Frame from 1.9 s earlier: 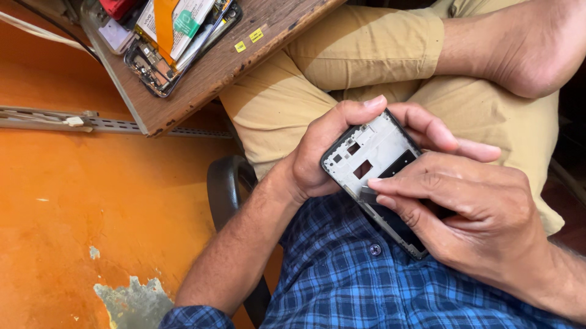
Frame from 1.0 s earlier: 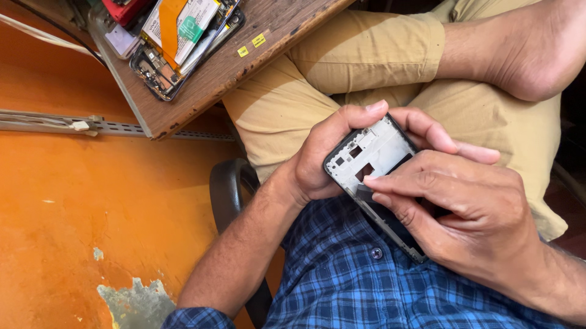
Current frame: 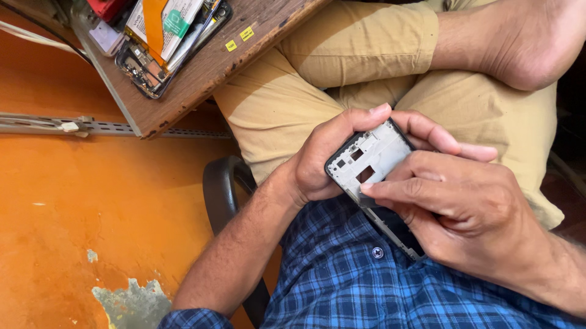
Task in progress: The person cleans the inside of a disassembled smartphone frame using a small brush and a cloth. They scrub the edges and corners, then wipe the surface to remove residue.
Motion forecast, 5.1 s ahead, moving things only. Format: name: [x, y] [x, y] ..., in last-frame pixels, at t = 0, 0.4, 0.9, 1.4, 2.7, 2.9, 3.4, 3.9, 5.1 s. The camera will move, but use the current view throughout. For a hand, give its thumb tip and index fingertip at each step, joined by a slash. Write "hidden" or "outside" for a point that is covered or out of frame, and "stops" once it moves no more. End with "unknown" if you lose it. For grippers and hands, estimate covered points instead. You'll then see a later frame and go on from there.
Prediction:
disassembled smartphone frame: [392, 183] [393, 182] [391, 183] [392, 182] [395, 180] [396, 180] [399, 178] [397, 181] [382, 190]
small metal scraper blade: [366, 199] [371, 203] [383, 218] [388, 223] [400, 231] [401, 234] [407, 241] [410, 244] [331, 169]
left hand: [383, 105]/[435, 155] [391, 101]/[448, 158] [388, 102]/[445, 155] [385, 103]/[444, 153] [388, 100]/[445, 154] [390, 101]/[448, 154] [391, 101]/[451, 152] [387, 102]/[449, 150] [372, 101]/[394, 145]
right hand: [388, 206]/[374, 192] [389, 206]/[381, 190] [407, 222]/[387, 206] [406, 228]/[395, 211] [424, 238]/[408, 221] [423, 238]/[414, 223] [435, 250]/[420, 232] [439, 254]/[420, 238] [349, 165]/[349, 149]

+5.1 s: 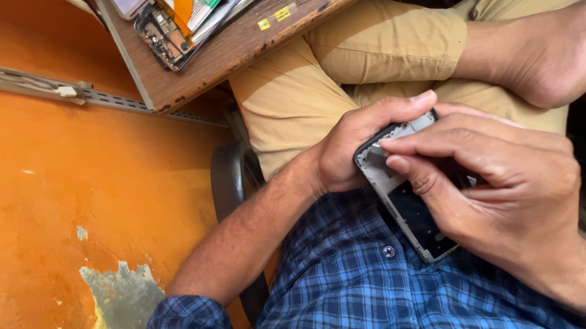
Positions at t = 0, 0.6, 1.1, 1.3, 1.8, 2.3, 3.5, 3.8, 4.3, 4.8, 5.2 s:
disassembled smartphone frame: [414, 186] [413, 185] [415, 186] [416, 187] [420, 182] [419, 182] [422, 179] [416, 182] [410, 182] [399, 201] [399, 204]
small metal scraper blade: [376, 155] [372, 146] [373, 153] [377, 163] [391, 185] [399, 200] [432, 254] [429, 259] [426, 262] [487, 233] [553, 202]
left hand: [415, 93]/[432, 141] [416, 92]/[436, 138] [415, 97]/[452, 133] [419, 96]/[456, 137] [433, 97]/[480, 148] [433, 94]/[491, 146] [428, 98]/[497, 143] [423, 101]/[491, 144] [412, 102]/[479, 140] [405, 116]/[475, 158] [361, 103]/[449, 120]
right hand: [396, 154]/[400, 136] [389, 149]/[396, 127] [392, 154]/[390, 139] [397, 159]/[392, 145] [408, 183]/[407, 172] [417, 206]/[415, 190] [455, 258]/[443, 243] [457, 265]/[434, 250] [452, 264]/[431, 252] [434, 278]/[424, 277] [574, 206]/[562, 202]

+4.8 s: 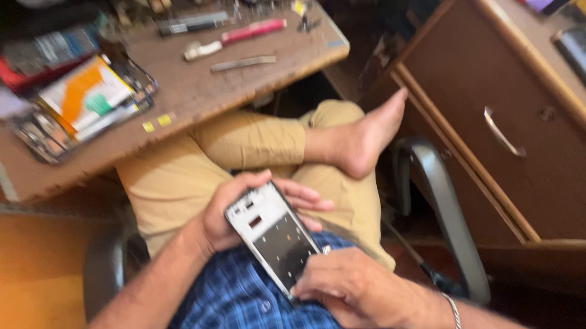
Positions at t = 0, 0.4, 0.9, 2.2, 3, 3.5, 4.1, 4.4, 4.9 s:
disassembled smartphone frame: [275, 238] [273, 237] [322, 270] [283, 198] [298, 240] [283, 238] [282, 245] [284, 245] [289, 249]
small metal scraper blade: [336, 248] [361, 217] [443, 137] hidden [337, 165] [294, 191] [285, 194] stops
left hand: [267, 173]/[316, 197] [233, 166]/[292, 172] [122, 174]/[296, 159] [161, 218]/[223, 152] [279, 213]/[283, 163] [268, 220]/[278, 167] [271, 235]/[278, 176] [271, 238]/[280, 179] [277, 243]/[289, 185]
right hand: [313, 297]/[303, 297] [370, 216]/[365, 216] [454, 159]/[444, 156] [333, 175]/[323, 190] [336, 177]/[343, 146] [299, 197]/[306, 177] [289, 200]/[298, 186] [286, 200]/[298, 190] [288, 207]/[293, 188]

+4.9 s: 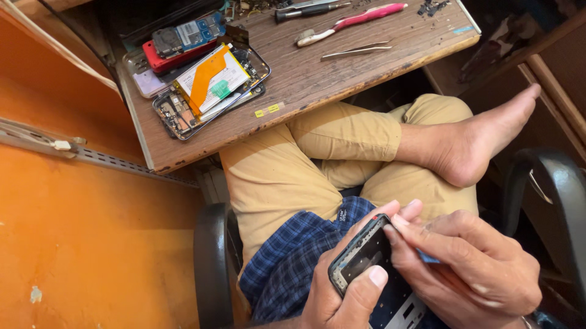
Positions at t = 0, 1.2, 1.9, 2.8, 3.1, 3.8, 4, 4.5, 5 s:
disassembled smartphone frame: [386, 281] [393, 291] [380, 269] [383, 284] [384, 288] [409, 221] [407, 221] stops
small metal scraper blade: [389, 225] [388, 243] [420, 205] hidden hidden [373, 243] [368, 242] [364, 242] [359, 246]
left hand: [376, 273]/[390, 207] [383, 278]/[399, 213] [358, 243]/[379, 181] [338, 228]/[351, 243] [379, 251]/[411, 272] [382, 210]/[408, 237] [382, 204]/[399, 238] [382, 204]/[392, 243] [382, 207]/[397, 245]
right hand: [389, 234]/[403, 216] [394, 246]/[403, 234] [419, 217]/[413, 208] [400, 271]/[384, 248] [435, 285]/[417, 255] [381, 254]/[381, 237] [381, 250]/[379, 237] [380, 251]/[377, 237] [372, 254]/[368, 245]

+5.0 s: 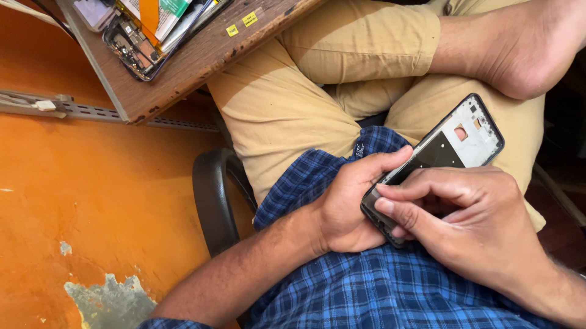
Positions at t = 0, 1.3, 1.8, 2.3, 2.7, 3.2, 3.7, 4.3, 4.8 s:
disassembled smartphone frame: [433, 169] [435, 179] stops
left hand: [405, 148]/[421, 195] [407, 156]/[439, 190] [409, 153]/[429, 190] [411, 161]/[437, 196] [412, 157]/[441, 198] [415, 155]/[445, 199] [413, 156]/[446, 196] [415, 156]/[444, 198] [409, 155]/[436, 193]

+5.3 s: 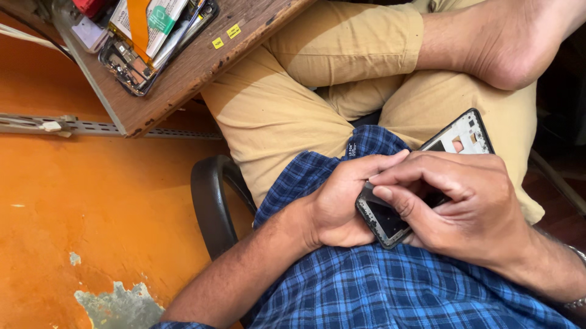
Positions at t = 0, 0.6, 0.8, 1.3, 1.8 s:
small metal scraper blade: [368, 190] [363, 192] [362, 195] [363, 199] [368, 212]
left hand: [400, 153]/[432, 185] [396, 148]/[420, 195] [396, 148]/[428, 183] [398, 148]/[424, 184] [399, 152]/[423, 190]
right hand: [382, 194]/[383, 180] [380, 193]/[373, 184] [377, 197]/[377, 185] [375, 199]/[376, 188] [382, 211]/[381, 202]

